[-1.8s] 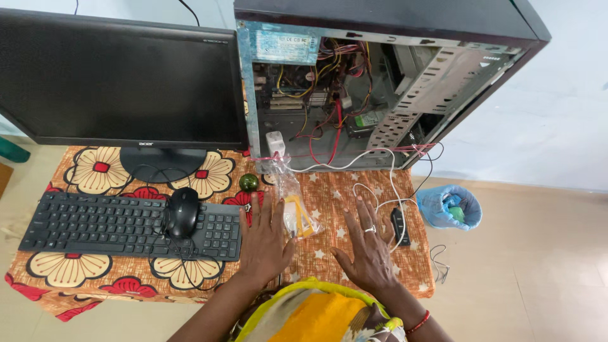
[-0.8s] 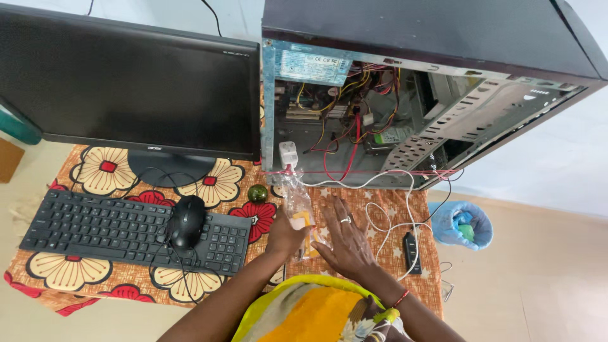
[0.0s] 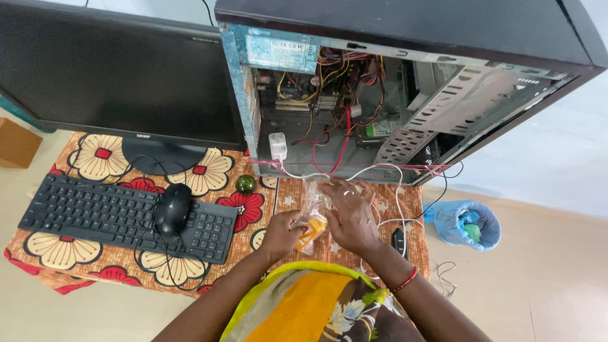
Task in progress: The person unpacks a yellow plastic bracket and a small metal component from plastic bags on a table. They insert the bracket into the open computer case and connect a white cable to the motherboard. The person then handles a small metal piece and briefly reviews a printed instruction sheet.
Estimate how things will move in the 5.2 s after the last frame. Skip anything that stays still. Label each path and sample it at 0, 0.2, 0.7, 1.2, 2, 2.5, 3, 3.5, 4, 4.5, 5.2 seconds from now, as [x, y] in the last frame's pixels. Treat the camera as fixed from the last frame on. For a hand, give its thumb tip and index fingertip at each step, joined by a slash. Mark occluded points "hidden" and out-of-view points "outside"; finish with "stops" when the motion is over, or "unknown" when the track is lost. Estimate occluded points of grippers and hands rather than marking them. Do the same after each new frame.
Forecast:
large clear plastic bag: [313, 211] [317, 211] [315, 213] [314, 218] [318, 210] [321, 222] [322, 221] [302, 213] [295, 190] [274, 205] [278, 216]
yellow plastic bracket: [312, 231] [316, 225] [308, 213] [309, 225] [309, 217] [325, 223] [315, 225] [304, 227] stops
folded white paper sheet: [299, 222] [302, 224] [303, 221] [304, 218] [311, 202] [310, 224] [323, 230] [310, 221] [298, 213] stops
left hand: [303, 228]/[304, 214] [313, 235]/[309, 212] [307, 227]/[306, 213] [313, 231]/[310, 215] [288, 209]/[286, 189] [312, 205]/[312, 185] [327, 193]/[328, 172] [309, 181]/[309, 161] [283, 174]/[285, 150] [227, 200]/[231, 178] [274, 224]/[269, 221]
right hand: [326, 210]/[322, 186] [339, 201]/[332, 198] [339, 213]/[335, 213] [343, 210]/[342, 209] [357, 209]/[350, 203] [348, 219]/[337, 213] [347, 211]/[328, 213] [337, 221]/[332, 214] [348, 220]/[345, 215] [331, 222]/[326, 188] [305, 211]/[310, 188]

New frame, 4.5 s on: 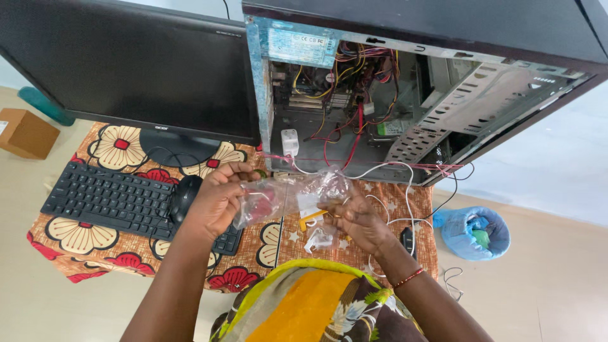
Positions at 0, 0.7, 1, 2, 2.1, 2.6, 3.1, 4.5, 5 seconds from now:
large clear plastic bag: [290, 195] [296, 206] [302, 197] [281, 216] [281, 209] [242, 193] [245, 191] [224, 181] [224, 181]
yellow plastic bracket: [313, 217] [313, 217] [313, 217] [313, 217] [313, 217] [313, 217] [320, 215] [330, 180] [337, 169]
left hand: [244, 189]/[249, 169] [287, 216]/[282, 213] [290, 207]/[287, 204] [260, 204]/[249, 183] [250, 198]/[245, 182] [229, 195]/[213, 183] [236, 189]/[233, 172] [304, 194]/[303, 183] [308, 180]/[309, 161]
right hand: [343, 215]/[339, 182] [317, 204]/[324, 182] [300, 213]/[301, 192] [300, 208]/[297, 207] [301, 207]/[297, 205] [307, 210]/[305, 200] [346, 205]/[344, 199] [350, 197]/[354, 176] [359, 180]/[356, 169]

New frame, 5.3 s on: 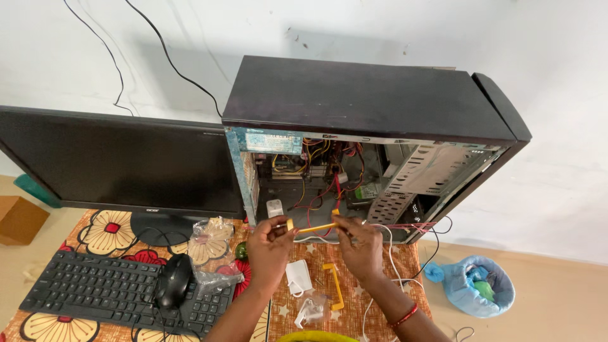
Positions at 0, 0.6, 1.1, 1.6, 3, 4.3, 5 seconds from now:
yellow plastic bracket: [314, 228] [313, 211] [288, 201] [290, 190] hidden hidden hidden
left hand: [294, 233]/[289, 220] [295, 215]/[290, 202] [281, 202]/[270, 194] [281, 192]/[274, 188] [279, 191]/[271, 184] [275, 195]/[269, 187] [276, 197]/[270, 194]
right hand: [338, 229]/[334, 218] [335, 210]/[337, 202] [306, 201]/[304, 195] [314, 194]/[313, 186] [317, 192]/[325, 185] [318, 187]/[327, 188] [315, 193]/[324, 192]

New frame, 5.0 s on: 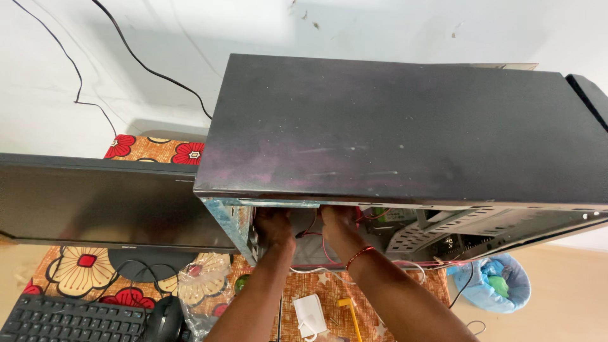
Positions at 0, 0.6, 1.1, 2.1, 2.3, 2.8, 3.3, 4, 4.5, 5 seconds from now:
left hand: [279, 211]/[272, 206] [280, 211]/[268, 209] [275, 202]/[272, 199] [281, 199]/[276, 199] [281, 200]/[276, 201] [279, 202]/[272, 204] [274, 198]/[277, 192] [313, 231]/[300, 207] [322, 241]/[299, 218] [325, 259]/[302, 229]
right hand: [325, 202]/[335, 199] [325, 200]/[337, 197] [330, 197]/[345, 199] [327, 196]/[344, 195] [327, 197]/[345, 197] [326, 196]/[341, 194] [326, 195]/[331, 189] [340, 236]/[344, 216] [344, 257]/[351, 231] [347, 272]/[362, 231]

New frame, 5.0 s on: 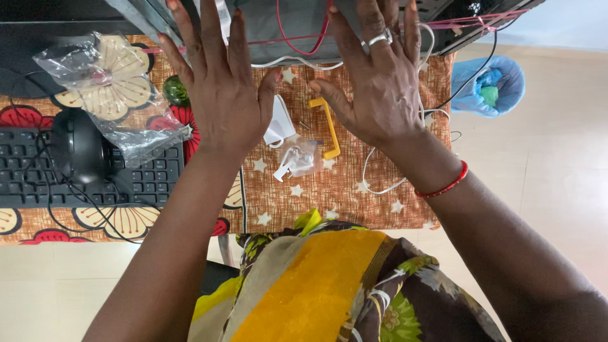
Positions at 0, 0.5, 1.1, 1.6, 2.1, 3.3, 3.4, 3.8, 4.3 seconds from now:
left hand: [276, 66]/[234, 12] [290, 102]/[256, 56] [299, 131]/[270, 89] [306, 161]/[279, 120] [299, 162]/[274, 123] [305, 102]/[274, 62] [303, 89]/[280, 61] outside outside
right hand: [309, 81]/[336, 10] [324, 126]/[342, 65] [340, 151]/[356, 98] [343, 183]/[353, 134] [332, 173]/[339, 125] [329, 114]/[335, 81] [329, 103]/[339, 69] [300, 10]/outside outside

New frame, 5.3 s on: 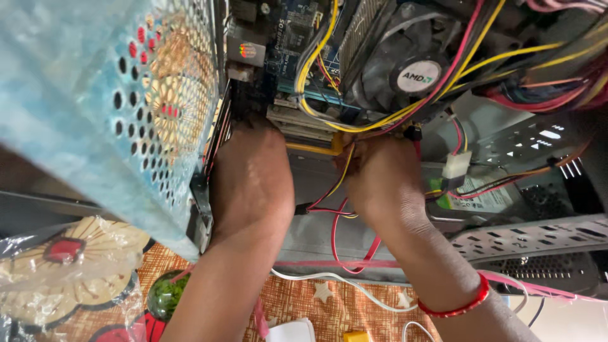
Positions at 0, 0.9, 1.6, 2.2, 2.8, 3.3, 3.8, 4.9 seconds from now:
left hand: [257, 143]/[257, 139] [280, 183]/[261, 128] [335, 210]/[314, 136] [370, 265]/[342, 152] outside/[461, 285] outside unknown
right hand: [351, 166]/[346, 148] [360, 183]/[369, 156] [349, 244]/[417, 144] outside/[500, 198] outside outside unknown

